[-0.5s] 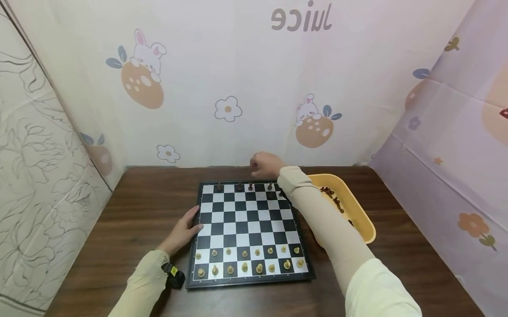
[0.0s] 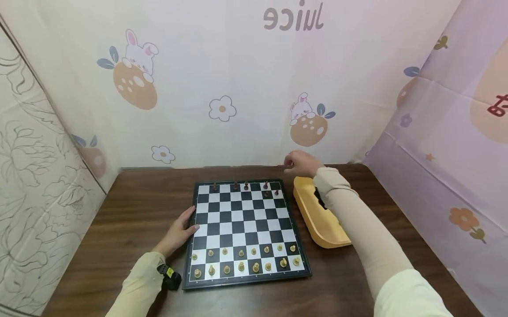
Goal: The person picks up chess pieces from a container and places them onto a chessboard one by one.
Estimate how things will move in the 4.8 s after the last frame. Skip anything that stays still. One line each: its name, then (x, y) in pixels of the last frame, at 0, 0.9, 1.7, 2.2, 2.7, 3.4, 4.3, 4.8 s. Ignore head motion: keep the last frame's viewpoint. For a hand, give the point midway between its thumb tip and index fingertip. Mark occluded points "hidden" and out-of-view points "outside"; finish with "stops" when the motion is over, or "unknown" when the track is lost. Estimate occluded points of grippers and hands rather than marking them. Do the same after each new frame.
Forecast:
dark brown chess pawn: hidden (318, 187) (318, 187) (318, 187) (317, 187) (316, 182) (302, 171) (286, 171)
right hand: (293, 170) (328, 178) (328, 183) (325, 184) (329, 187) (326, 183) (311, 173) (295, 174)

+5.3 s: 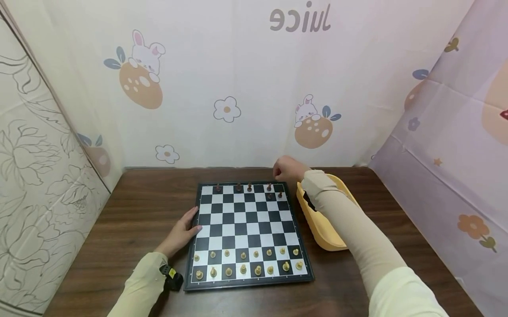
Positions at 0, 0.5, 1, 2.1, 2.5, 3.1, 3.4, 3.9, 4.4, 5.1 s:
dark brown chess pawn: (276, 176) (264, 184) (259, 191) (258, 193) stops
right hand: (283, 179) (272, 186) (266, 192) (264, 196) (267, 193) (297, 180) (316, 178) (329, 181) (331, 183) (331, 187)

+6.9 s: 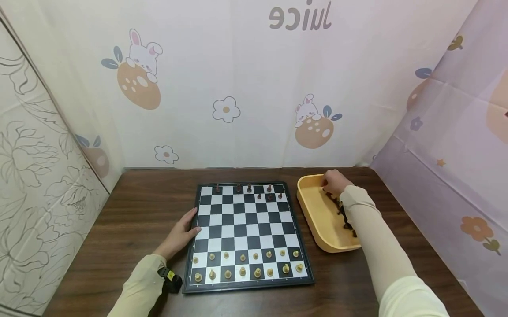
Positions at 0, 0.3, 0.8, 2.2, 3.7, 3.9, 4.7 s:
dark brown chess pawn: (325, 186) (325, 184) (320, 179) (291, 171) (262, 182) (260, 183) (248, 193)
right hand: (331, 187) (333, 186) (328, 178) (300, 173) (272, 183) (268, 184) (255, 194)

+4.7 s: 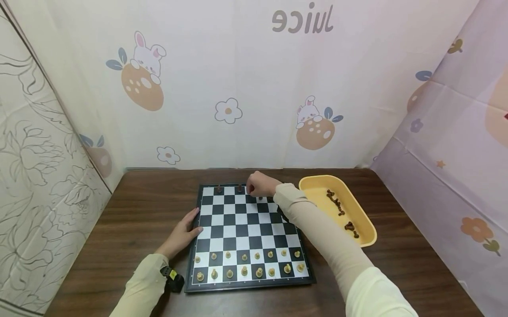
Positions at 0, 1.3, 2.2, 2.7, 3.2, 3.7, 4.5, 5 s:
right hand: (257, 194) (257, 195) (280, 185) (305, 180) (324, 182) (335, 188) (340, 193) (341, 195)

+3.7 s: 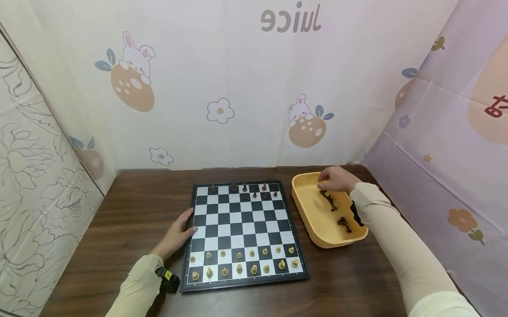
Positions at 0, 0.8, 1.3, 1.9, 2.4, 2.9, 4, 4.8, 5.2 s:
dark brown chess pawn: (329, 198) (329, 198) (329, 198) (327, 195) (326, 195) (324, 186) (306, 176) (285, 173) (274, 172)
right hand: (327, 185) (332, 189) (333, 191) (337, 189) (337, 189) (335, 191) (315, 178) (295, 175) (282, 174)

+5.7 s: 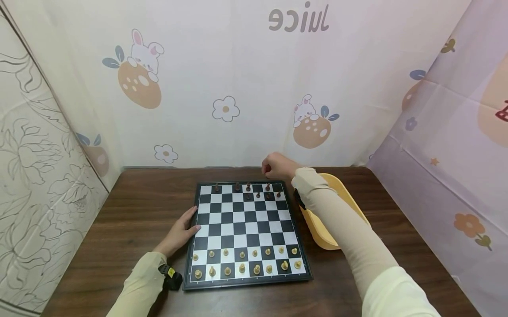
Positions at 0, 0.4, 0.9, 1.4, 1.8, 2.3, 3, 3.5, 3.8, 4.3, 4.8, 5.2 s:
dark brown chess pawn: (264, 173) (255, 176) (241, 182) (235, 190) (235, 192) (236, 193) stops
right hand: (273, 176) (263, 178) (249, 183) (242, 192) (242, 195) (242, 195) (253, 190) (278, 185) (295, 184) (317, 184) (327, 191) (333, 198)

